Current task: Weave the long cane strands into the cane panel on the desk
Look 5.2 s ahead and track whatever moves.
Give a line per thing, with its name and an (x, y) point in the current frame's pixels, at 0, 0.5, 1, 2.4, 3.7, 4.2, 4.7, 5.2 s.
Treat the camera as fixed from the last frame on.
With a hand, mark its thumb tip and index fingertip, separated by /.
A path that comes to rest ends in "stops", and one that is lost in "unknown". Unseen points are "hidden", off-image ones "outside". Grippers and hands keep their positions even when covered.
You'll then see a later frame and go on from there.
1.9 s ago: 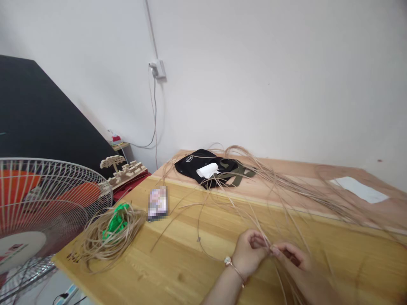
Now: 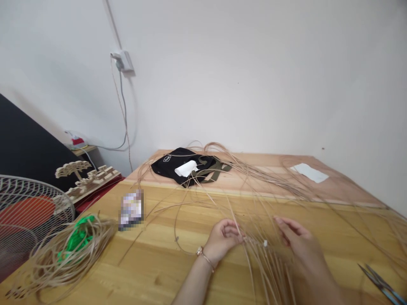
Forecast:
woven cane panel with long spokes: (261, 248) (259, 248) (253, 244) (257, 249) (259, 254) stops
left hand: (247, 239)/(238, 228) (247, 241)/(237, 225) (241, 239)/(237, 219) (235, 228)/(231, 233) (245, 227)/(243, 236) (242, 226)/(239, 236) (252, 231)/(252, 243) (251, 233)/(254, 240)
right hand: (276, 219)/(275, 218) (249, 231)/(245, 233) (237, 225)/(234, 232) (282, 241)/(278, 245) (245, 283)/(237, 289) (246, 291)/(238, 297) (261, 284)/(252, 286) (261, 281)/(255, 286)

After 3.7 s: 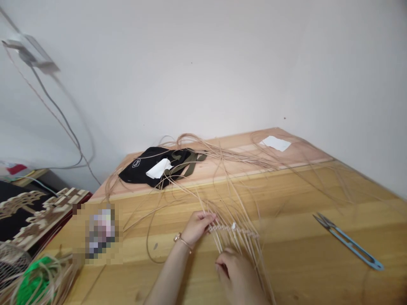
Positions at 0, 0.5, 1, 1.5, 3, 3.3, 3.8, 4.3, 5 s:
left hand: (218, 215)/(219, 223) (215, 216)/(216, 224) (224, 217)/(227, 227) (223, 220)/(227, 224) (221, 222)/(225, 229) (221, 221)/(226, 228) (219, 213)/(222, 230) (219, 218)/(222, 231) (223, 218)/(228, 228)
right hand: (224, 266)/(217, 275) (226, 273)/(219, 281) (236, 264)/(229, 268) (235, 262)/(231, 268) (219, 281)/(219, 290) (221, 277)/(221, 289) (224, 269)/(224, 279) (232, 263)/(231, 274) (221, 258)/(219, 262)

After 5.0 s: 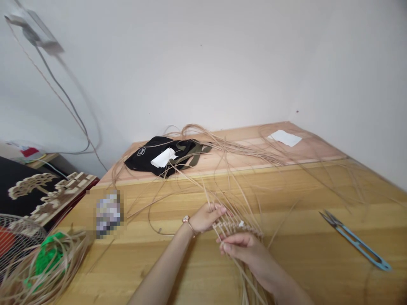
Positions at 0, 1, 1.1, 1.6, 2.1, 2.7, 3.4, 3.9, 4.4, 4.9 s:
woven cane panel with long spokes: (239, 229) (240, 227) (241, 228) (242, 229) (243, 232) (243, 239) (243, 241) (242, 243) (242, 245) (241, 239)
left hand: (227, 209)/(231, 219) (232, 214)/(235, 221) (233, 214)/(234, 221) (232, 215)/(235, 220) (233, 214)/(233, 220) (233, 215)/(231, 222) (232, 215)/(232, 222) (233, 215)/(233, 218) (232, 217)/(232, 219) (232, 211)/(231, 216)
right hand: (223, 246)/(221, 249) (219, 237)/(217, 243) (220, 238)/(218, 243) (225, 238)/(223, 243) (223, 245)/(223, 253) (220, 260)/(224, 272) (227, 264)/(229, 273) (221, 266)/(223, 276) (231, 301)/outside (236, 268)/(235, 274)

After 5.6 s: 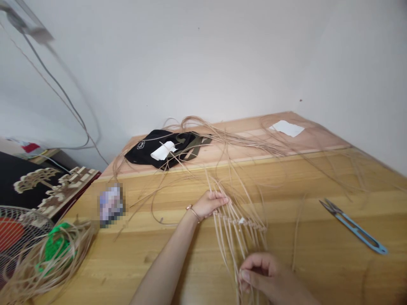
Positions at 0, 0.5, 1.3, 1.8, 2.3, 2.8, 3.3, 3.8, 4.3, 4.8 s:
woven cane panel with long spokes: (240, 227) (243, 224) (228, 218) (224, 218) (223, 218) (218, 215) (217, 214) stops
left hand: (230, 200)/(230, 204) (224, 195)/(221, 209) (221, 207)/(220, 205) (215, 205)/(216, 202) (213, 204)/(213, 201) (207, 202)/(208, 197) (204, 198)/(206, 195) (206, 202)/(205, 195) (207, 202)/(206, 198) (207, 198)/(205, 196)
right hand: (240, 271)/(241, 282) (253, 255)/(252, 265) (215, 202)/(212, 204) (212, 201)/(211, 202) (210, 204)/(208, 206) (204, 201)/(202, 203) (201, 197)/(201, 198) (202, 199)/(201, 199) stops

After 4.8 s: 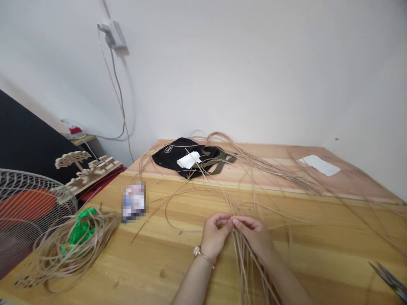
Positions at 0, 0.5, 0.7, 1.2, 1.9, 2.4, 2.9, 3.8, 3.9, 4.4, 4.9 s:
woven cane panel with long spokes: (244, 241) (247, 244) (251, 246) (251, 247) (253, 246) (252, 245) (254, 247) stops
right hand: (234, 220)/(230, 219) (237, 217)/(233, 215) (241, 215)/(237, 213) (236, 222)/(231, 220) (237, 221)/(238, 220) (236, 222)/(234, 222) (237, 224)/(236, 225) (237, 226)/(237, 230) (237, 227)/(237, 231) (238, 229)/(239, 235) (237, 226)/(238, 230)

